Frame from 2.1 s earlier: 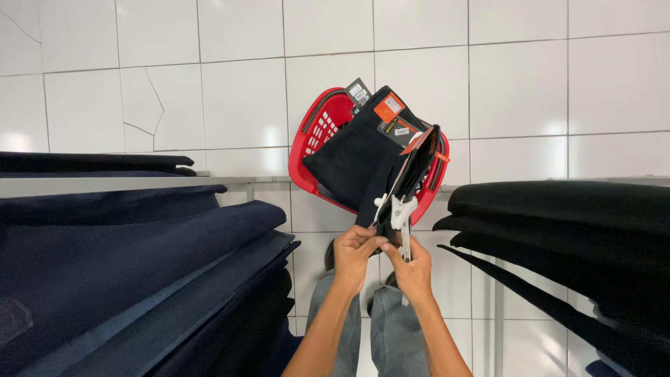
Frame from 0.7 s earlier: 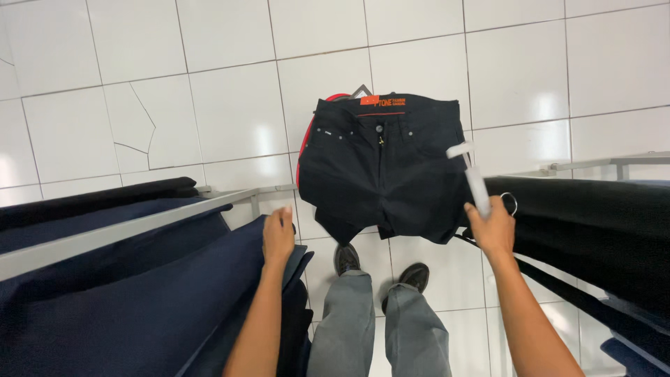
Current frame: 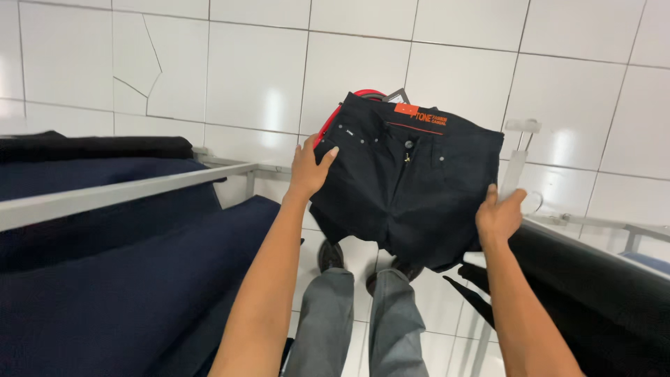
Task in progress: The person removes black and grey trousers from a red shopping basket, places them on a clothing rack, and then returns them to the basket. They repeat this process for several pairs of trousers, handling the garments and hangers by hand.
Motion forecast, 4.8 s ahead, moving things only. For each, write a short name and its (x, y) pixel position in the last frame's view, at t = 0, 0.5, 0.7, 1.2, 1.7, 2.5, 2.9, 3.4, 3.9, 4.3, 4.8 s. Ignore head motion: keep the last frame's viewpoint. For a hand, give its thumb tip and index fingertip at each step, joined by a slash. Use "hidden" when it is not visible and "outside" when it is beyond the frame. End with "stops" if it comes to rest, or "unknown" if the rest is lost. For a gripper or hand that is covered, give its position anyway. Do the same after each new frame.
black trousers: (403, 183) (408, 212) (403, 212) (394, 216) (401, 209) (390, 219) (396, 214) (394, 220) stops
white clip hanger: (508, 188) (526, 243) (531, 226) (414, 172) (415, 162) (423, 181) (437, 168) (425, 180) (433, 172) (425, 177) (425, 180)
left hand: (336, 145)/(316, 136) (327, 198)/(320, 197) (333, 193)/(315, 182) (338, 152)/(340, 142) (357, 159)/(345, 133) (339, 179)/(345, 154) (336, 169)/(340, 158) (345, 168)/(348, 156) (342, 179)/(341, 164) (345, 177)/(345, 168) (348, 175)/(344, 164)
right hand: (494, 188)/(508, 194) (499, 237)/(514, 250) (513, 225)/(526, 233) (408, 182)/(411, 162) (411, 172)/(408, 151) (351, 174)/(360, 157) (380, 160)/(382, 144) (369, 169)/(365, 145) (374, 168)/(369, 149) (361, 177)/(357, 161) (359, 176)/(354, 158)

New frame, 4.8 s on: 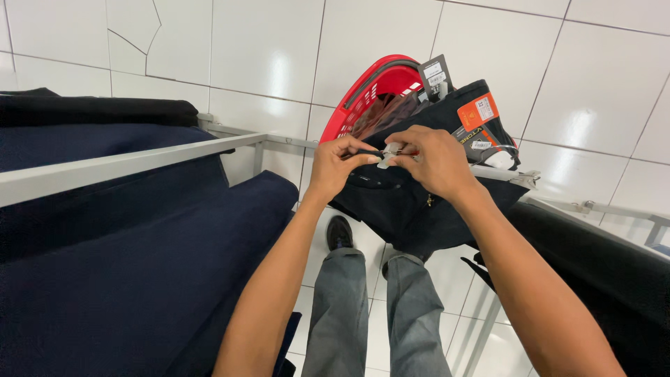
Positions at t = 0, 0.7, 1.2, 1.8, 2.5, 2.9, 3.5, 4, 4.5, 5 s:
black trousers: (427, 212) (443, 205) (418, 198) (424, 203) (432, 197) (435, 197) (434, 197) (428, 197) (425, 196) (426, 208)
white clip hanger: (471, 170) (470, 157) (438, 161) (447, 166) (459, 156) (458, 154) (456, 155) (452, 158) (447, 154) (445, 162)
left hand: (379, 159)/(375, 146) (430, 153)/(436, 140) (525, 192)/(522, 178) (505, 199)/(527, 186) (555, 190)/(544, 174) (556, 184)/(547, 167) (554, 184)/(543, 172) (544, 192)/(536, 179) (522, 203)/(530, 177) (370, 161)/(384, 130)
right hand: (394, 161)/(389, 140) (528, 212)/(560, 188) (517, 197)/(519, 192) (520, 206)/(533, 183) (527, 198)/(527, 197) (525, 204)/(521, 200) (530, 202)/(524, 199) (529, 196)/(521, 196) (526, 191)/(523, 190) (512, 192)/(520, 175)

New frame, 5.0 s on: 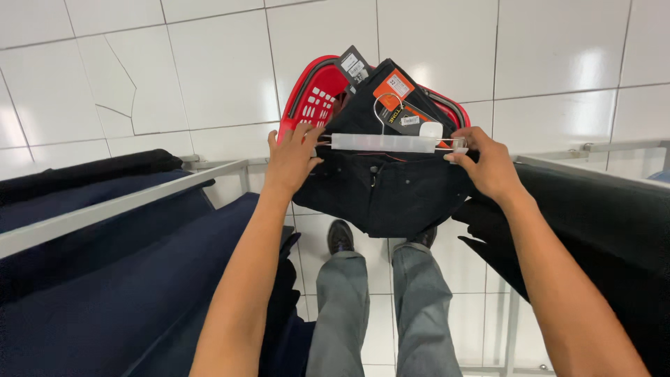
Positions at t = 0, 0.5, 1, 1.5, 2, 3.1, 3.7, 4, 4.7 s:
black trousers: (377, 191) (376, 208) (394, 266) outside outside outside outside outside outside
white clip hanger: (382, 143) (387, 172) (408, 268) outside outside outside outside outside outside
left hand: (318, 161)/(321, 128) (314, 169)/(321, 151) (331, 251)/(343, 234) outside/(358, 346) outside outside outside outside outside
right hand: (449, 156)/(454, 137) (465, 210)/(470, 188) (471, 301)/(467, 283) outside outside outside outside outside outside

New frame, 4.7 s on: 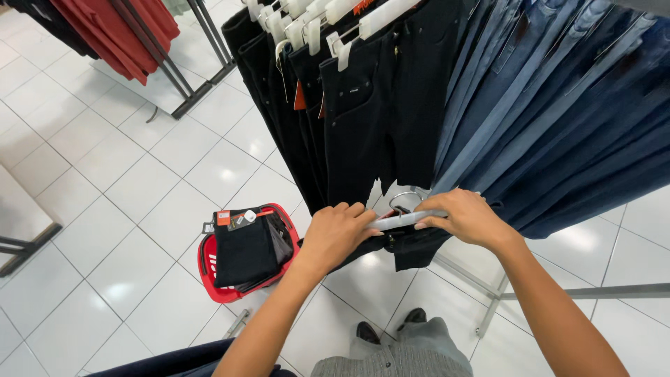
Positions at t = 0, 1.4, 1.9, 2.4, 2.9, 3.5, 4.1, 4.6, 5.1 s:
black trousers: (403, 243) (417, 97) (430, 88) (438, 80) (397, 135) (404, 136) (410, 131) (399, 142) (402, 142)
white clip hanger: (403, 220) (427, 12) (430, 14) (446, 24) stops
left hand: (373, 231)/(368, 222) (417, 38)/(382, 43) (418, 39)/(396, 39) (383, 103)/(359, 83) (349, 191)/(347, 180) (326, 186)/(327, 180) (342, 207)/(342, 201) (335, 216)/(336, 213) (347, 230)/(352, 224)
right hand: (416, 226)/(413, 214) outside outside (489, 95)/(482, 85) (394, 161)/(393, 160) (407, 175)/(408, 177) (391, 180)/(397, 163) (400, 190)/(402, 190) (409, 206)/(408, 202)

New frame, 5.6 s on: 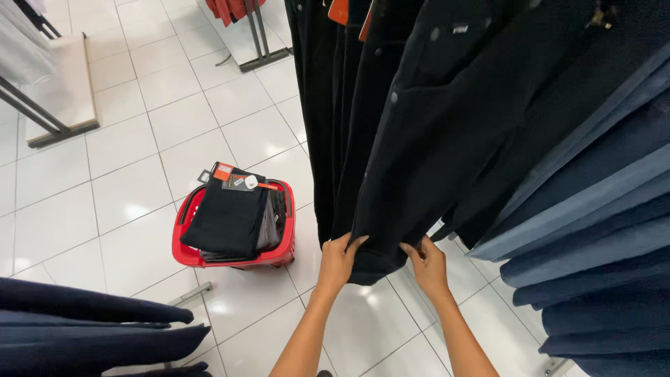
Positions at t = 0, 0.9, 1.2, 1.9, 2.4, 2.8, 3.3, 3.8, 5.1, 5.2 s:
black trousers: (461, 126) (412, 198) (401, 204) (399, 213) (386, 226) (390, 228) (392, 232) (413, 208) (462, 144) (459, 146)
left hand: (360, 239)/(368, 237) (354, 256)/(356, 251) (344, 263)/(348, 259) (350, 281)/(352, 279) (351, 298)/(352, 304) (352, 300)/(350, 306) (352, 316)/(353, 318) (349, 311)/(350, 324) (480, 188)/(481, 186) (471, 186)/(473, 188)
right hand: (408, 248)/(409, 246) (398, 250)/(402, 257) (391, 259)/(397, 259) (391, 274)/(399, 284) (378, 296)/(384, 298) (376, 298)/(380, 292) (375, 316)/(379, 309) (397, 308)/(393, 302) (579, 183)/(566, 170) (572, 178)/(558, 177)

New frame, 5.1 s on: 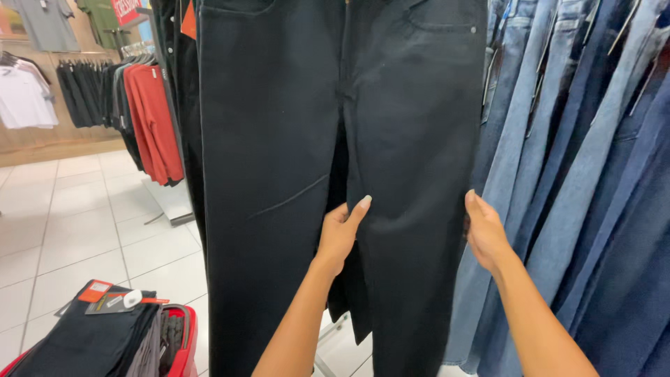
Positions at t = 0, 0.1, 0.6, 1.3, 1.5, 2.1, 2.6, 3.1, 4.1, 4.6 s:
black trousers: (340, 157) (339, 161) (337, 174) (343, 191) (343, 201) (347, 219) (343, 235) (342, 246) (350, 277) (352, 298)
left hand: (371, 197)/(376, 203) (366, 204)/(372, 211) (358, 198)/(362, 202) (379, 264)/(378, 272) (394, 278)/(393, 286) (395, 325)/(388, 329) (388, 348)/(384, 350) outside/(385, 376) outside outside
right hand: (465, 191)/(452, 189) (457, 189)/(448, 195) (456, 191)/(455, 205) (469, 272)/(471, 286) (448, 291)/(456, 309) (433, 331)/(446, 353) (426, 351)/(431, 363) outside outside outside

